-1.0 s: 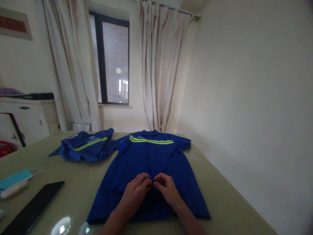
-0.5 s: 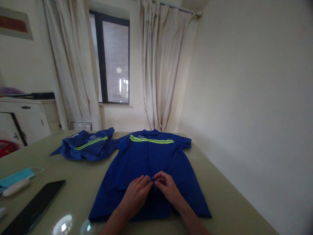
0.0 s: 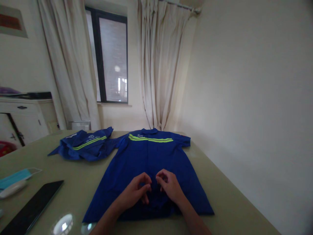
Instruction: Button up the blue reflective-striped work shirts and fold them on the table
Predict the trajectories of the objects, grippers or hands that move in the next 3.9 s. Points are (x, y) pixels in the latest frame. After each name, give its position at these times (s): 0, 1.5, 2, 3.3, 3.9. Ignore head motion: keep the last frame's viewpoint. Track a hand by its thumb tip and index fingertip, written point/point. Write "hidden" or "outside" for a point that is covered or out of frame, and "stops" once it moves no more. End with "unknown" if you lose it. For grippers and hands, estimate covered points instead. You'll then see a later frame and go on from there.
left hand: (151, 187)/(150, 186) (151, 179)/(152, 180) (159, 176)/(156, 182) (152, 179)/(153, 178) (151, 178)/(154, 181)
right hand: (155, 176)/(156, 178) (162, 175)/(159, 174) (158, 177)/(158, 173) stops

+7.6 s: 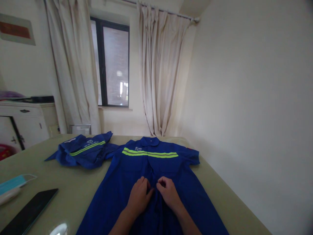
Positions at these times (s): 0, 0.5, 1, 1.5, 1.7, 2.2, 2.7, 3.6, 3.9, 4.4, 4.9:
right hand: (158, 183)/(158, 186) (156, 184)/(157, 186) (155, 187)/(153, 185) (155, 187)/(153, 186) (156, 186)/(154, 187) (154, 189)/(152, 188) (155, 189)/(154, 189) (154, 186)/(153, 189) (154, 182)/(152, 189) (153, 190)/(151, 190) (153, 186)/(152, 187)

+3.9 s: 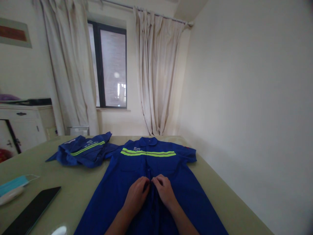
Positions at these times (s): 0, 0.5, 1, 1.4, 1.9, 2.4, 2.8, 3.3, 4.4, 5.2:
blue reflective-striped work shirt: (150, 185) (150, 186) (150, 186) (149, 186) (150, 188) (149, 191) (148, 192) (150, 202) (149, 197) (148, 199)
left hand: (148, 184)/(150, 187) (150, 182)/(150, 183) (148, 185)/(152, 182) (147, 185)/(149, 186) (147, 187)/(150, 186) (149, 183)/(148, 183) (149, 188)/(147, 176) (150, 202)/(145, 185) (146, 183)/(146, 185) (145, 181)/(149, 184)
right hand: (154, 177)/(151, 184) (153, 185)/(151, 185) (152, 181)/(151, 183) (153, 181)/(150, 183) (155, 183)/(150, 181) (154, 180)/(148, 179) (147, 176)/(150, 177) (152, 180)/(152, 181) (152, 182)/(151, 183) (151, 184)/(150, 184)

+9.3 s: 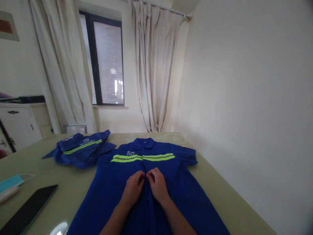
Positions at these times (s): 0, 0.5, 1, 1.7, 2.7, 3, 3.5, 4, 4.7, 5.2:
left hand: (142, 179)/(145, 180) (142, 179)/(144, 179) (144, 177)/(145, 178) (144, 179)/(149, 177) (140, 172)/(142, 169) (143, 164)/(145, 163) (145, 166)/(147, 163) (144, 165)/(146, 165) (144, 165)/(146, 166) (145, 166)/(147, 168)
right hand: (149, 175)/(146, 177) (148, 178)/(144, 178) (149, 177)/(144, 178) (149, 176)/(148, 177) (149, 166)/(146, 159) (150, 163)/(149, 163) stops

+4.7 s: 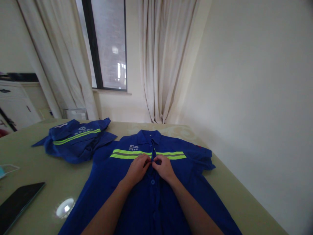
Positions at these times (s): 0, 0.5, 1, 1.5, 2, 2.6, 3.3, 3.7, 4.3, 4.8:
blue reflective-striped work shirt: (152, 193) (152, 193) (152, 193) (152, 194) (152, 193) (151, 205) (149, 214) (150, 214) (151, 212) (150, 210)
left hand: (149, 162)/(150, 164) (149, 164)/(152, 166) (149, 161)/(152, 163) (149, 161)/(151, 159) (150, 164)/(154, 162) (146, 172)/(146, 160) (148, 161)/(151, 160) stops
right hand: (154, 163)/(153, 163) (154, 163)/(153, 163) (154, 161)/(151, 162) (153, 163)/(150, 163) (153, 160)/(152, 163) (152, 165)/(150, 167) (156, 157)/(156, 162) (154, 158)/(154, 159) stops

